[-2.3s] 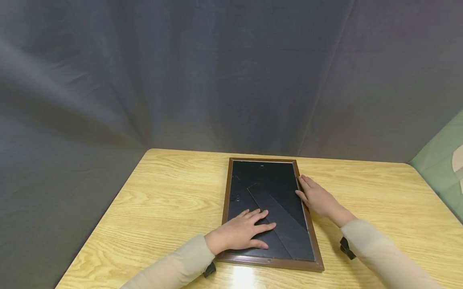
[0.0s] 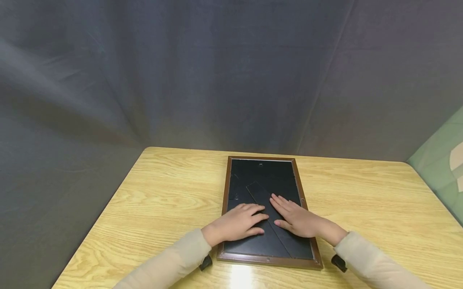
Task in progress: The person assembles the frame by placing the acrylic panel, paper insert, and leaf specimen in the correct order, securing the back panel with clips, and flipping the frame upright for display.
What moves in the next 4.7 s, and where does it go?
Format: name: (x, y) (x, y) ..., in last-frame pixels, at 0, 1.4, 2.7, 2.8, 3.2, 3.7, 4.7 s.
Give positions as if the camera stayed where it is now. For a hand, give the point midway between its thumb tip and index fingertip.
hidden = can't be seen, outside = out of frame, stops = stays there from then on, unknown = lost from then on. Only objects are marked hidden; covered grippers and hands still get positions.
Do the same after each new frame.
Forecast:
left hand: (271, 223) (236, 179) (236, 178) (236, 178) (237, 179) (238, 179) (239, 193)

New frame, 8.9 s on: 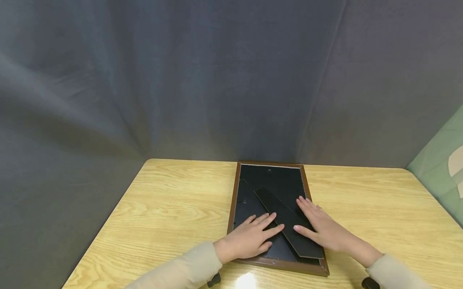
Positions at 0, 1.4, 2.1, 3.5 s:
right hand: (300, 214) (319, 246) (316, 246) (329, 213)

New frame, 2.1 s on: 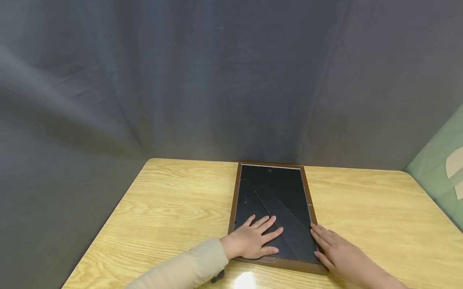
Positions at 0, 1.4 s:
right hand: (316, 245) (328, 212)

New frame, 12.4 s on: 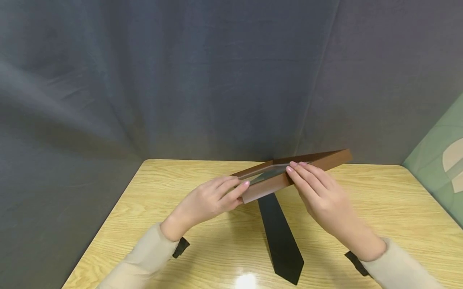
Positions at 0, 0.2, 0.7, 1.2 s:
brown wooden picture frame: (279, 172) (277, 172) (265, 174) (261, 174)
left hand: (251, 191) (249, 193) (268, 201) (258, 201)
right hand: (299, 175) (299, 174) (306, 165) (288, 191)

